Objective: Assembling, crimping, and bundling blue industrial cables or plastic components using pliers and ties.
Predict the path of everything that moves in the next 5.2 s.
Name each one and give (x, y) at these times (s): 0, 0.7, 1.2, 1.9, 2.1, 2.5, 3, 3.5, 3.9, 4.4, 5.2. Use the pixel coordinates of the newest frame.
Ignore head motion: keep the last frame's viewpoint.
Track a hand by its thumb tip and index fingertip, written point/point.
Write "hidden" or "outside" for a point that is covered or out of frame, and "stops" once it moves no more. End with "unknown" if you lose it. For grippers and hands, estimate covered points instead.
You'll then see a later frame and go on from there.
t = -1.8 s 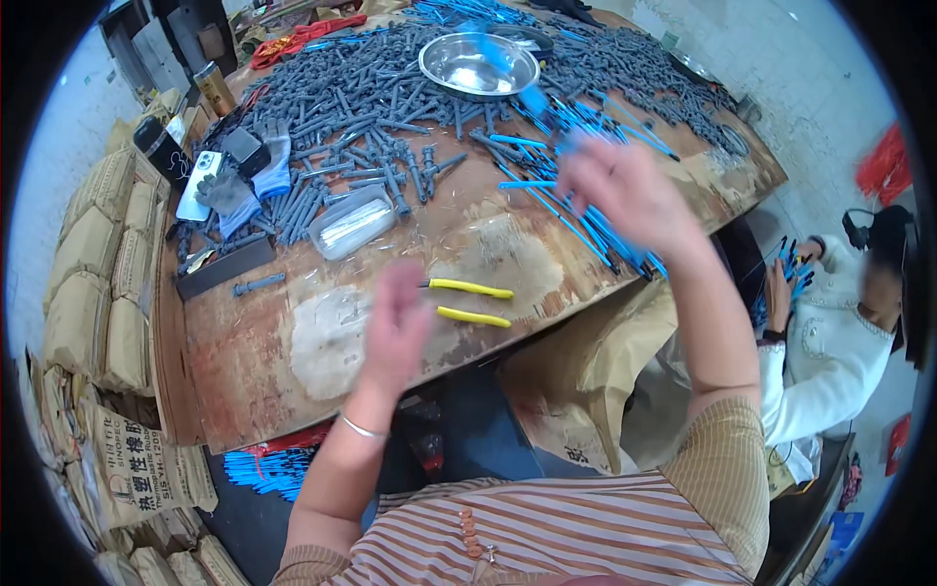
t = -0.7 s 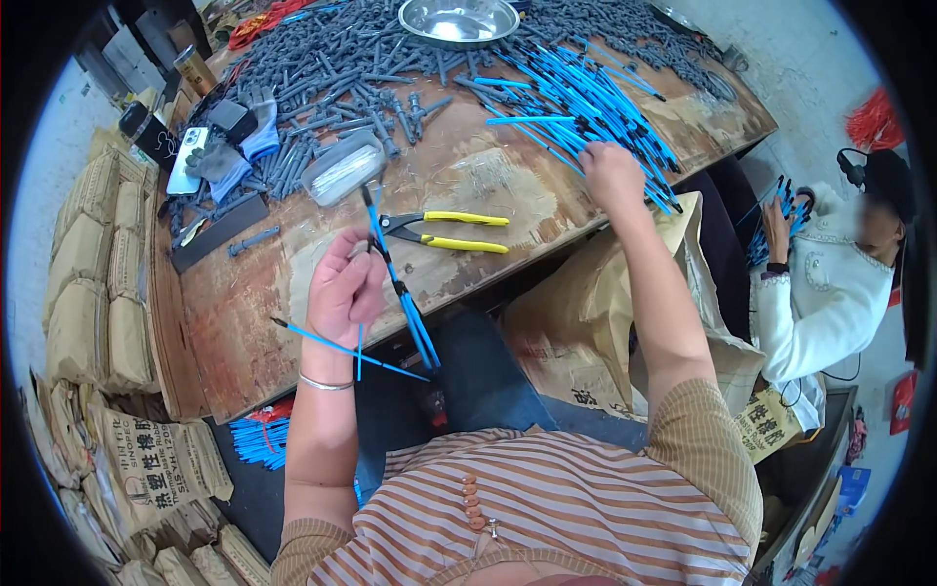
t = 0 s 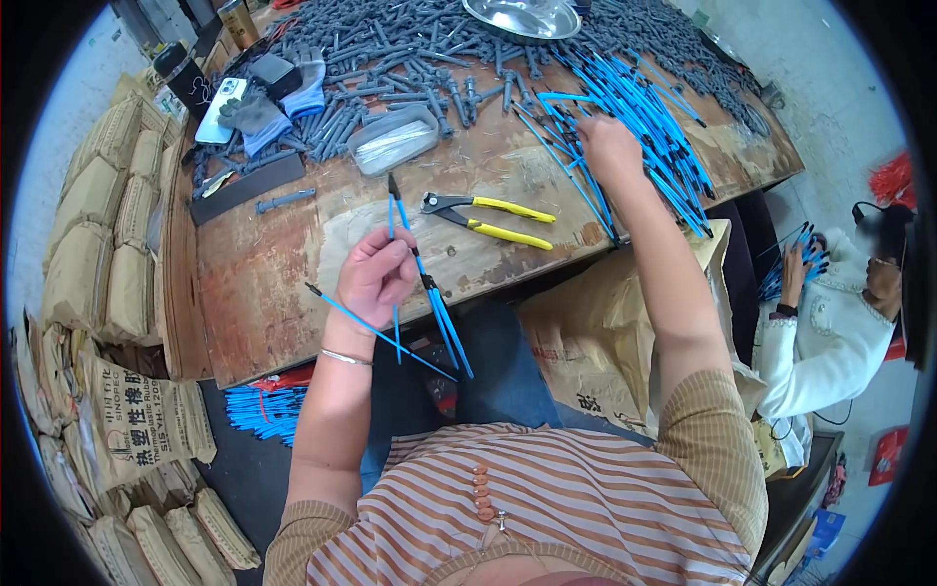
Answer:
bundle of blue ribs with black tips: (420, 275) (418, 278) (422, 264) (400, 274) (431, 264) (419, 263) (402, 289) (415, 297) (407, 300) (342, 323) (365, 363)
left hand: (394, 252)/(402, 242) (385, 233)/(391, 223) (399, 251)/(409, 228) (379, 230)/(384, 210) (409, 239)/(419, 214) (430, 249)/(427, 219) (379, 254)/(395, 247) (392, 266)/(413, 249) (420, 344)/(424, 292) (344, 334)/(339, 307) (347, 351)/(348, 337)
right hand: (583, 141)/(587, 141) (482, 67)/(467, 32) (533, 148)/(529, 140) (500, 203)/(492, 191) (478, 270)/(475, 259) (478, 254)/(475, 243) (438, 273)/(435, 265) (478, 259)/(476, 249) (474, 315)/(468, 301) (372, 213)/(352, 202) (572, 139)/(578, 140)

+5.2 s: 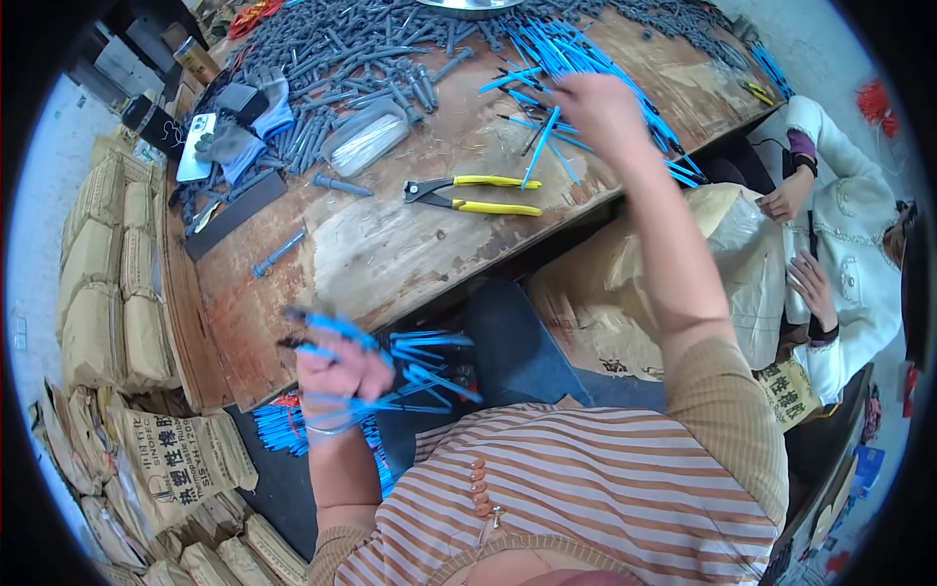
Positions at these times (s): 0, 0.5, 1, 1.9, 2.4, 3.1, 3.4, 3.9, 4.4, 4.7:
bundle of blue ribs with black tips: (373, 359) (364, 301) (372, 298) (347, 331) (350, 347) (368, 298) (380, 290) (373, 293) (366, 311) (361, 305)
left hand: (354, 350)/(353, 336) (326, 285)/(325, 268) (337, 272)/(339, 254) (357, 359)/(336, 302) (334, 351)/(322, 318) (335, 282)/(344, 261) (369, 283)/(371, 253) (340, 256)/(338, 233) (322, 277)/(326, 256) (325, 279)/(331, 259)
right hand: (546, 101)/(553, 101) (612, 98)/(621, 107) outside (512, 374)/(506, 359) (617, 145)/(616, 131) (507, 208)/(497, 188) (512, 241)/(516, 243) (595, 227)/(600, 243) (491, 221)/(503, 203) (434, 152)/(453, 150)

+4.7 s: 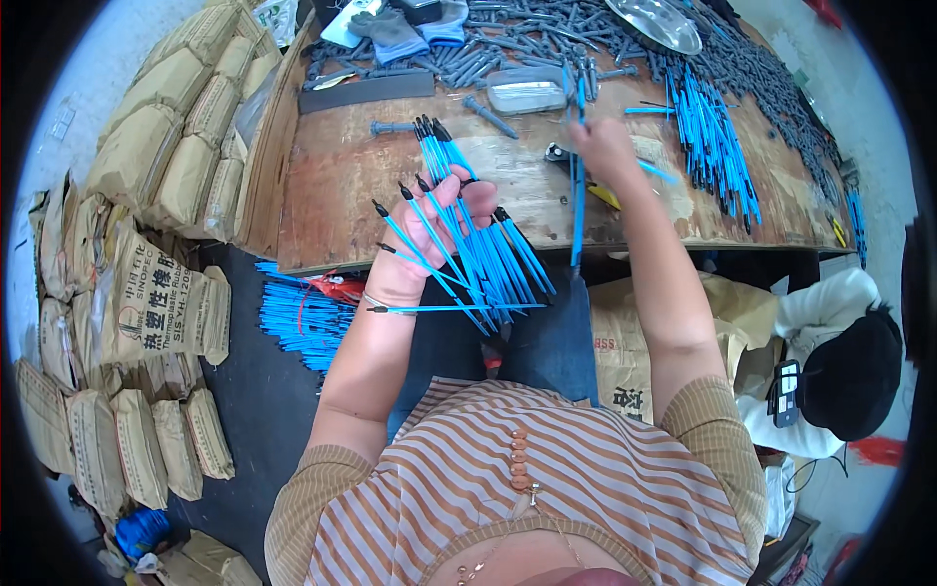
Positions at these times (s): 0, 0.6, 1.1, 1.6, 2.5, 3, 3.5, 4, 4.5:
bundle of blue ribs with black tips: (468, 223) (476, 225) (485, 235) (426, 278) (475, 262) (466, 273) (460, 234) (466, 227) (481, 241)
left hand: (449, 183)/(460, 170) (467, 196)/(482, 181) (482, 218)/(493, 198) (445, 299)/(448, 274) (473, 266)/(479, 251) (470, 280)/(477, 254) (454, 237)/(465, 215) (461, 224)/(469, 204) (503, 249)/(509, 227)
right hand: (571, 133)/(585, 140) (532, 217)/(549, 224) (523, 265)/(518, 253) (461, 125)/(458, 111) (692, 80)/(695, 80) (682, 98)/(689, 103) (695, 78)/(697, 85) (520, 242)/(519, 230) (572, 196)/(559, 175)

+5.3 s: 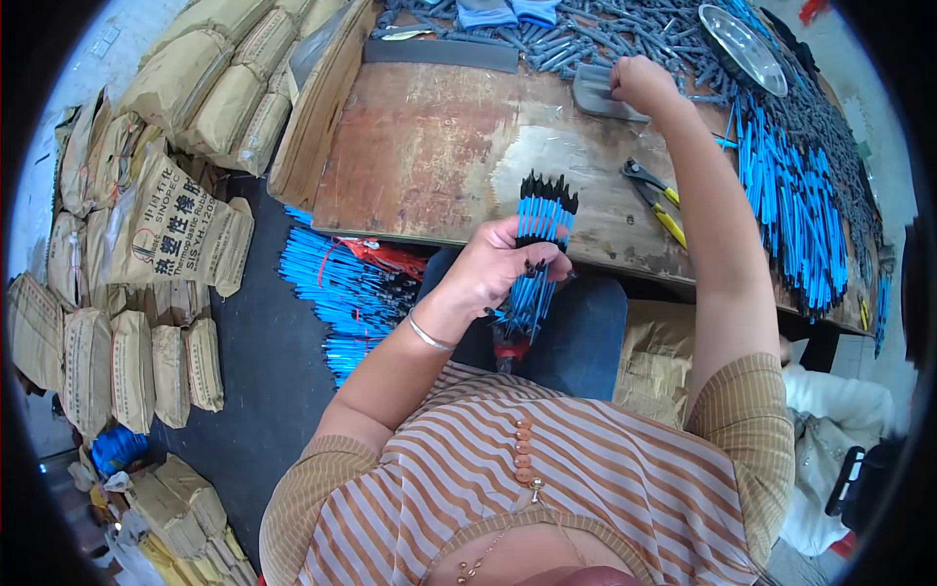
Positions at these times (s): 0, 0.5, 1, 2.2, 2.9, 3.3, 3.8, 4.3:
bundle of blue ribs with black tips: (537, 246) (534, 263) (531, 271) (536, 260) (537, 263) stops
thin metal wire: hidden hidden (577, 220) (587, 200) (576, 205) (569, 206) (567, 209) (554, 213)
right hand: (618, 84)/(618, 84) (586, 128)/(582, 127) (568, 227)/(567, 209) (613, 224)/(603, 205) (607, 225)/(593, 207) (608, 219)/(591, 203) (612, 230)/(593, 210) (607, 227)/(581, 214)

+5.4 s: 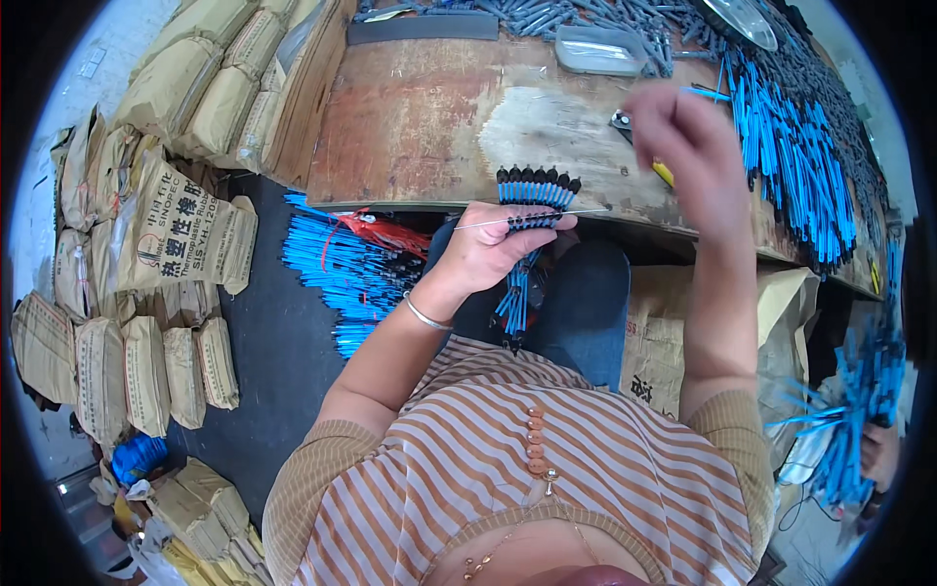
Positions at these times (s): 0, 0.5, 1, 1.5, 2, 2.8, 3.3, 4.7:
thin metal wire: hidden hidden (600, 191) (606, 194) (607, 191) (591, 192) (570, 179) (558, 171)
right hand: (638, 120)/(624, 113) (642, 213)/(631, 196) (636, 216)/(624, 194) (637, 221)/(629, 199) (640, 213)/(627, 193) (617, 208)/(608, 194) (615, 198)/(599, 186) (594, 193)/(577, 174)

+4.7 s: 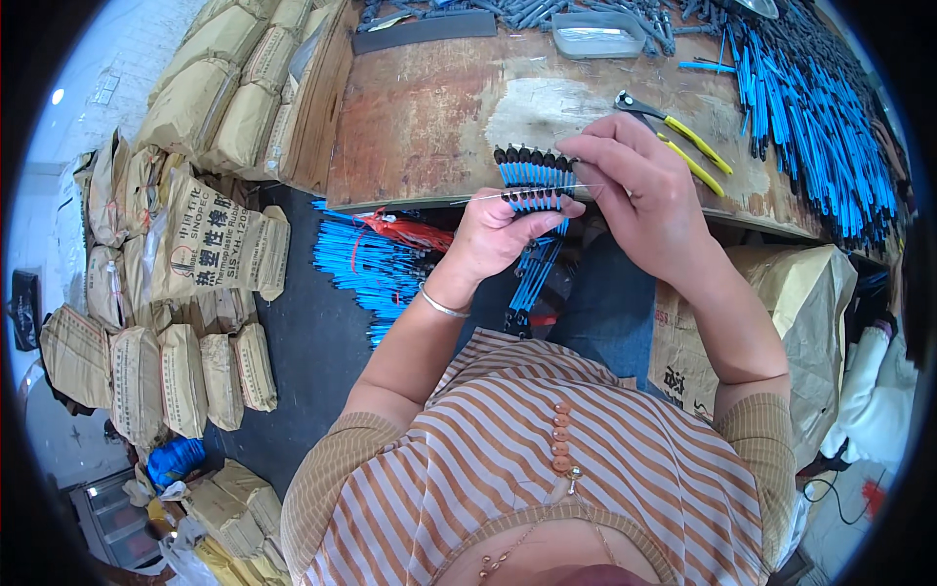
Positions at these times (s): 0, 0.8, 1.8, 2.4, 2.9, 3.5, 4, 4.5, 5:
bundle of blue ribs with black tips: (537, 212) (542, 223) (534, 178) (543, 273) (546, 260) (560, 265) (558, 262) (556, 259) (554, 255)
thin metal wire: (533, 190) (536, 204) (512, 93) (532, 383) (529, 375) (547, 370) (547, 368) (542, 364) (538, 356)
thin metal wire: (548, 154) (546, 168) (523, 125) (537, 343) (537, 317) (555, 313) (560, 312) (557, 308) (554, 301)
thin metal wire: hidden hidden hidden hidden hidden (622, 168) (614, 160) (599, 153) (579, 143)
left hand: (560, 223)/(572, 203) (565, 232)/(579, 210) (551, 195)/(561, 160) (553, 303)/(568, 286) (544, 294)/(557, 275) (553, 299)/(568, 276) (554, 293)/(570, 273) (546, 295)/(564, 275) (545, 291)/(564, 269)
right hand: (587, 173)/(565, 155) (580, 187)/(548, 156) (683, 130)/(680, 104) (618, 18)/(622, 22) (599, 20)/(611, 22) (649, 183)/(639, 171) (639, 173)/(630, 164) (623, 159)/(615, 152) (606, 145)/(593, 138)

